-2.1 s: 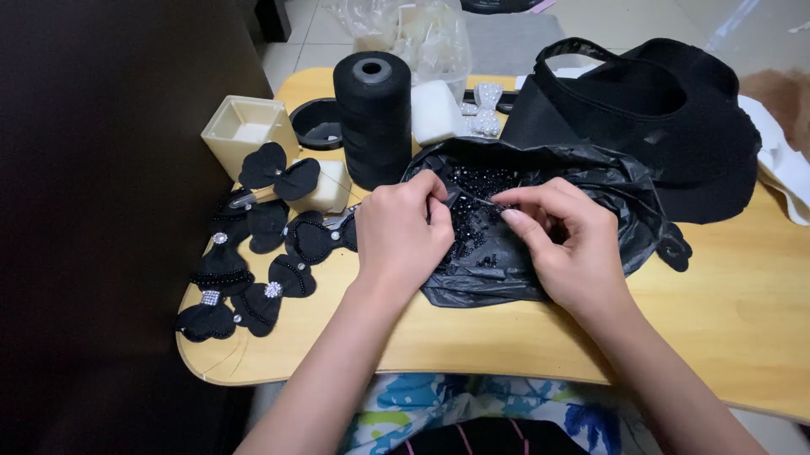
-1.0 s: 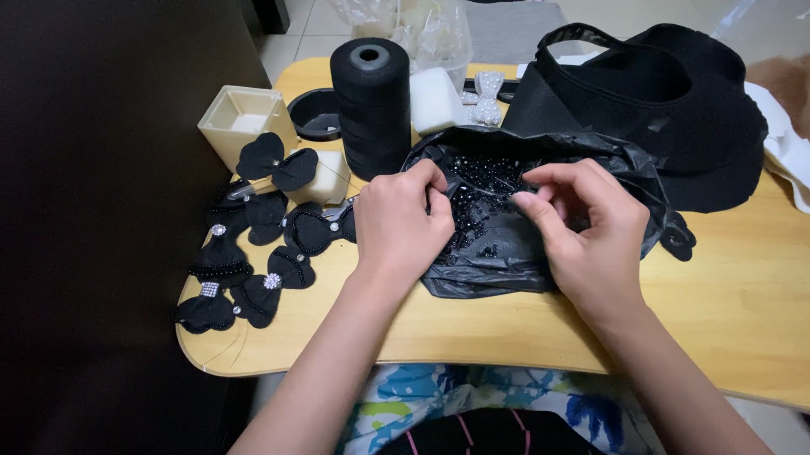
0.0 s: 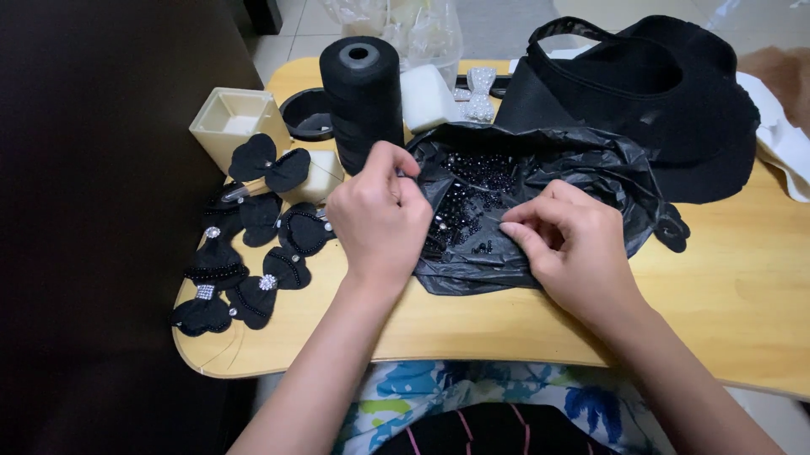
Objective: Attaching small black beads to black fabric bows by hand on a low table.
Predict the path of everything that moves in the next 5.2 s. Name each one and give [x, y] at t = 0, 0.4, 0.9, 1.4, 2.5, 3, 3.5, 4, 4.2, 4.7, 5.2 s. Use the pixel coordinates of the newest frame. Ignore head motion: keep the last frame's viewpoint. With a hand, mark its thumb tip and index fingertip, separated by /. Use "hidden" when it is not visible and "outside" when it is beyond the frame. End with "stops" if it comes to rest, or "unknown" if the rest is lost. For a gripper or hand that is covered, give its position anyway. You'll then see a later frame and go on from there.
thin threaded sewing needle: [494, 224] [508, 200] [492, 225] [490, 227] [490, 223] [481, 219] [501, 210] stops
left hand: [393, 183]/[414, 177] [370, 181]/[392, 176] [378, 186]/[399, 189] [379, 183]/[398, 192] [383, 183]/[405, 195] stops
right hand: [512, 225]/[506, 222] [522, 213]/[519, 204] [509, 230]/[500, 228] [509, 230]/[499, 227] [507, 231]/[498, 228] [495, 225]/[478, 201] [517, 219]/[510, 211] [514, 224]/[509, 216] stops

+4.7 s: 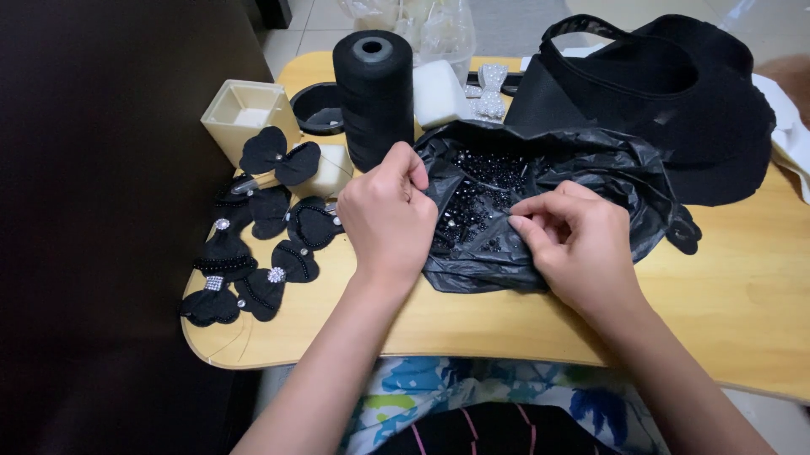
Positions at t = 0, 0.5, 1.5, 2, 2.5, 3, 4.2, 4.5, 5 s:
thin threaded sewing needle: [502, 214] [507, 212] [505, 207] [506, 209] [507, 206] [502, 191] [517, 148] [496, 136] [476, 128]
left hand: [398, 181]/[418, 192] [396, 183]/[417, 192] [397, 183]/[419, 190] [396, 182]/[417, 190] [398, 184]/[418, 192] [395, 185]/[419, 192] [496, 158]/[508, 143] [493, 153]/[503, 136] [477, 142]/[477, 126]
right hand: [519, 224]/[515, 215] [524, 222]/[516, 217] [524, 217]/[518, 212] [523, 216]/[516, 211] [526, 214]/[519, 209] [519, 218]/[509, 196] [531, 165]/[516, 143] [505, 147]/[484, 136] [489, 139]/[471, 130]

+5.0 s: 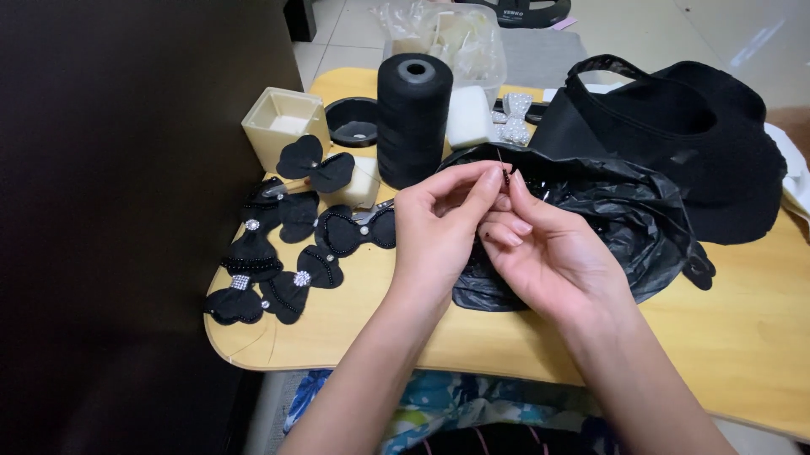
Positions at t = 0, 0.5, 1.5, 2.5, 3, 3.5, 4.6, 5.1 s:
thin threaded sewing needle: [502, 164] [537, 167] [578, 163] [536, 175] hidden hidden hidden hidden
left hand: [503, 177]/[503, 163] [515, 186]/[511, 185] [502, 205]/[503, 198] [527, 187]/[547, 194] [430, 173]/[429, 176] [375, 166]/[369, 171] [400, 179]/[406, 190] [409, 197]/[409, 199]
right hand: [515, 176]/[498, 165] [548, 170]/[532, 169] [595, 174]/[581, 169] [531, 178]/[549, 167] [707, 143]/[679, 158] [703, 155]/[687, 179] [413, 178]/[405, 181] [424, 195]/[419, 212]

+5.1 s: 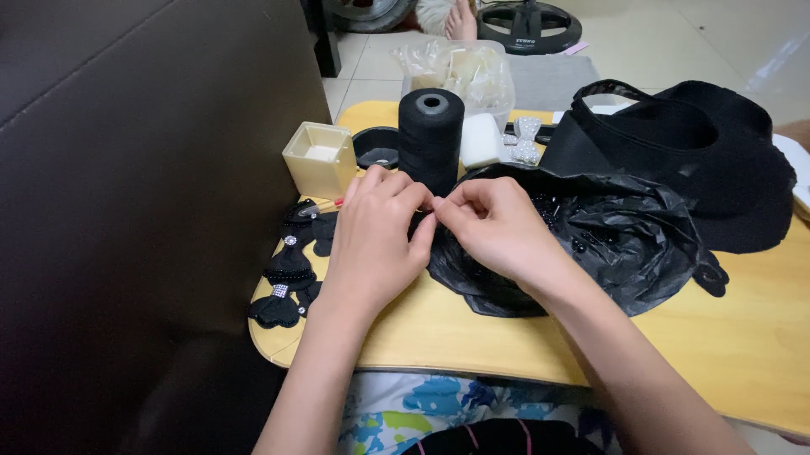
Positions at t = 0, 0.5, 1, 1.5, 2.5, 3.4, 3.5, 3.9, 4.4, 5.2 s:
black fabric bow with a small rhinestone: hidden [454, 210] [477, 220] [476, 250] [464, 256] [460, 260] [459, 261] [461, 264] [498, 246] [462, 210]
thin threaded sewing needle: hidden hidden hidden hidden [494, 239] [496, 242] [495, 241] [490, 248] [519, 238] [539, 228]
left hand: [430, 212]/[429, 214] [461, 221]/[483, 189] [470, 198]/[490, 190] [492, 244]/[498, 234] [477, 263]/[484, 250] [474, 260]/[471, 249] [474, 261]/[475, 251] [481, 265]/[474, 254] [514, 263]/[498, 251] [453, 219]/[467, 222]
right hand: [443, 210]/[439, 226] [472, 215]/[469, 220] [496, 237]/[488, 243] [513, 245]/[500, 245] [507, 256]/[504, 259] [512, 248]/[508, 261] [512, 246]/[506, 257] [503, 249]/[506, 255] [532, 239]/[532, 244] [560, 238]/[561, 247]

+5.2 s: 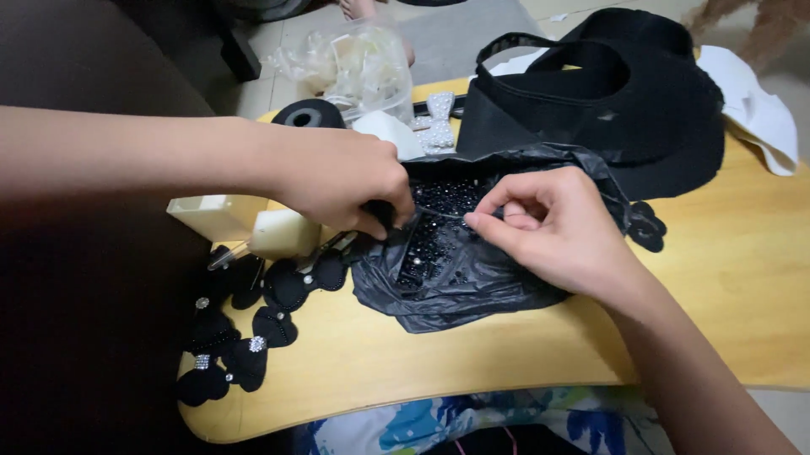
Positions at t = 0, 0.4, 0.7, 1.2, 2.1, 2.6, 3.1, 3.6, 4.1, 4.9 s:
black fabric bow with a small rhinestone: [378, 215] [394, 222] [401, 230] [382, 256] [393, 224] [401, 237] [411, 280] [392, 261] [395, 265] [402, 267]
thin threaded sewing needle: [456, 217] [452, 221] [456, 225] [454, 247] [458, 211] [435, 220] [441, 219] [447, 217] hidden hidden
left hand: [369, 230]/[385, 227] [381, 241]/[396, 238] [406, 259]/[410, 248] [381, 282]/[396, 287] [390, 245]/[402, 248] [403, 279]/[417, 241] [446, 244]/[450, 250] [423, 238]/[417, 248] [424, 234]/[425, 243] [440, 224]/[433, 238]
right hand: [479, 222]/[483, 231] [472, 221]/[479, 229] [477, 227]/[491, 239] [468, 240]/[480, 253] [475, 207]/[483, 220] [453, 222]/[455, 233] [438, 225]/[425, 231] [465, 214]/[463, 219] [456, 248]/[427, 196] [436, 245]/[415, 232]

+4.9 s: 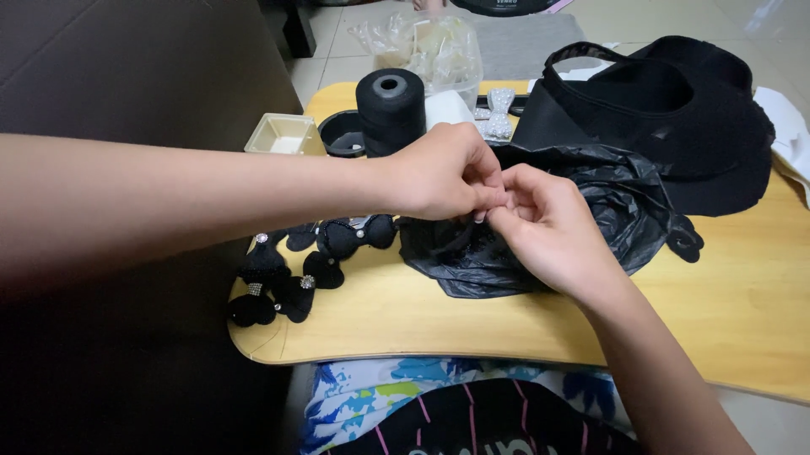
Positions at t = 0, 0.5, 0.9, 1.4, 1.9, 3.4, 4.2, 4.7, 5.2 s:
black fabric bow with a small rhinestone: [456, 233] [477, 237] [468, 240] [469, 240] [477, 231] [478, 229] [475, 229] [482, 224] [480, 202]
thin threaded sewing needle: hidden hidden hidden hidden hidden hidden [507, 205] [523, 196] [522, 172]
left hand: [500, 198]/[490, 211] [512, 204]/[517, 180] [517, 228]/[515, 217] [481, 250]/[501, 246] [496, 224]/[493, 230] [497, 212]/[497, 210] [489, 206]/[494, 204] [504, 205]/[505, 205] [502, 182]/[501, 183]
right hand: [493, 216]/[476, 201] [513, 222]/[514, 220] [509, 220]/[503, 211] [493, 218]/[486, 210] [510, 212]/[506, 204] [519, 209]/[513, 202] [521, 210]/[511, 205] [537, 195]/[526, 194] [537, 174]/[530, 172]

